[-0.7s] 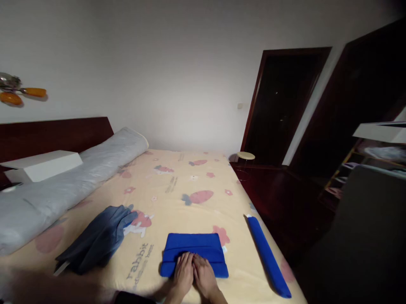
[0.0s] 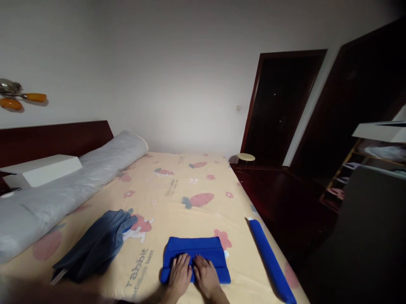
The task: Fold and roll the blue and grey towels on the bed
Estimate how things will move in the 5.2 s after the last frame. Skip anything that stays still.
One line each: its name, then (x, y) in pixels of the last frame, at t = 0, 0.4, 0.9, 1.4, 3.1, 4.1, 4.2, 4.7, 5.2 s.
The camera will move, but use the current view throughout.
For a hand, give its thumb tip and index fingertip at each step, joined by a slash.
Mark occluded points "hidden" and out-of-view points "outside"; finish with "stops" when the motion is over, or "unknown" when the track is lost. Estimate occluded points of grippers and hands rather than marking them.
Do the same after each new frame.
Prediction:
left hand: (187, 266)/(190, 256) (178, 265)/(183, 254) (167, 261)/(170, 251) (176, 257)/(178, 246) unknown
right hand: (195, 266)/(193, 258) (205, 262)/(204, 253) (213, 258)/(212, 250) (209, 257)/(208, 247) (222, 286)/(213, 270) (219, 277)/(215, 271) (219, 278)/(215, 266) (202, 281)/(197, 263) (202, 282)/(196, 263)

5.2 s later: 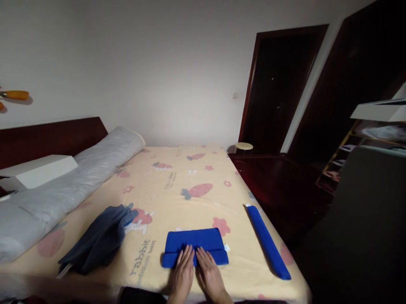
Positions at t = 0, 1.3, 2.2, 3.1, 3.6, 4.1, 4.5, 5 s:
left hand: (185, 263)/(191, 249) (173, 262)/(179, 251) (180, 253)/(182, 248) (175, 250)/(176, 244) (178, 249)/(179, 241) (189, 263)/(195, 253) (175, 267)/(182, 250) (179, 261)/(181, 240)
right hand: (203, 267)/(197, 251) (220, 259)/(214, 252) (210, 254)/(207, 243) (214, 249)/(211, 244) (208, 244)/(208, 239) (196, 260)/(191, 249) (214, 263)/(206, 245) (213, 259)/(206, 237)

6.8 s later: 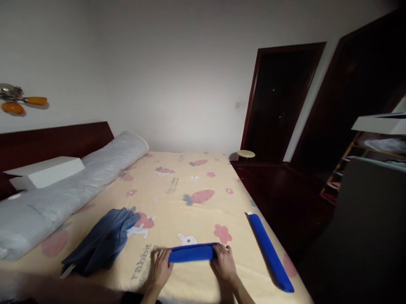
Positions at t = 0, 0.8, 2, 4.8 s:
blue towel: (192, 253) (192, 260) (191, 258) (202, 258)
left hand: (166, 262)/(172, 253) (183, 273)/(187, 249) (165, 269)/(171, 250) unknown
right hand: (219, 260)/(211, 248) (204, 270)/(196, 248) (218, 264)/(210, 244) (207, 253)/(193, 241)

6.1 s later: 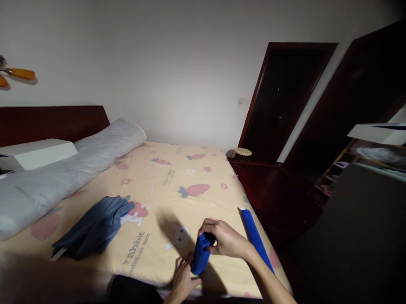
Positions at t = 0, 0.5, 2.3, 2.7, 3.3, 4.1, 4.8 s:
blue towel: (202, 253) (215, 243) (245, 237) stops
grey towel: (95, 226) (95, 226) (95, 226) (111, 219) (145, 205) (192, 234) (201, 255)
right hand: (210, 250)/(198, 238) (230, 234)/(217, 223) (264, 257)/(257, 248) (269, 259)/(263, 252) (237, 250)/(231, 242) (210, 243)/(205, 251) (199, 260)/(197, 249)

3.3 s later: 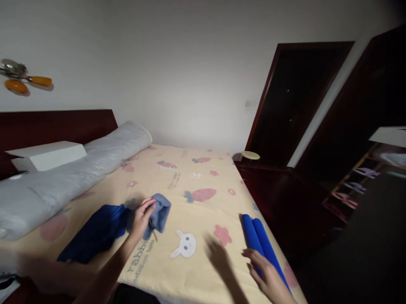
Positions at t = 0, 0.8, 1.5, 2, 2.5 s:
grey towel: (151, 215) (202, 249) (214, 278) (215, 284) (214, 285)
left hand: (153, 207)/(155, 203) (199, 278)/(195, 241) (204, 261)/(202, 263) (202, 259)/(195, 263) (202, 259)/(194, 262)
right hand: (248, 265)/(241, 256) (219, 257)/(213, 265) (206, 275)/(205, 262) (209, 273)/(200, 265) (209, 275)/(200, 266)

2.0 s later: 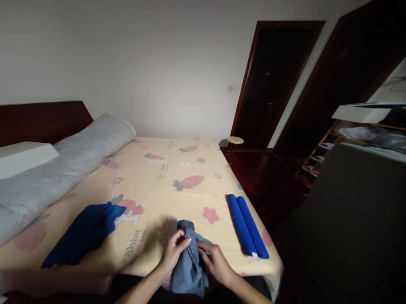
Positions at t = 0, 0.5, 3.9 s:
grey towel: (189, 260) (190, 261) (179, 226)
right hand: (197, 249)/(189, 244) (197, 251)/(190, 245) (235, 251)/(229, 247)

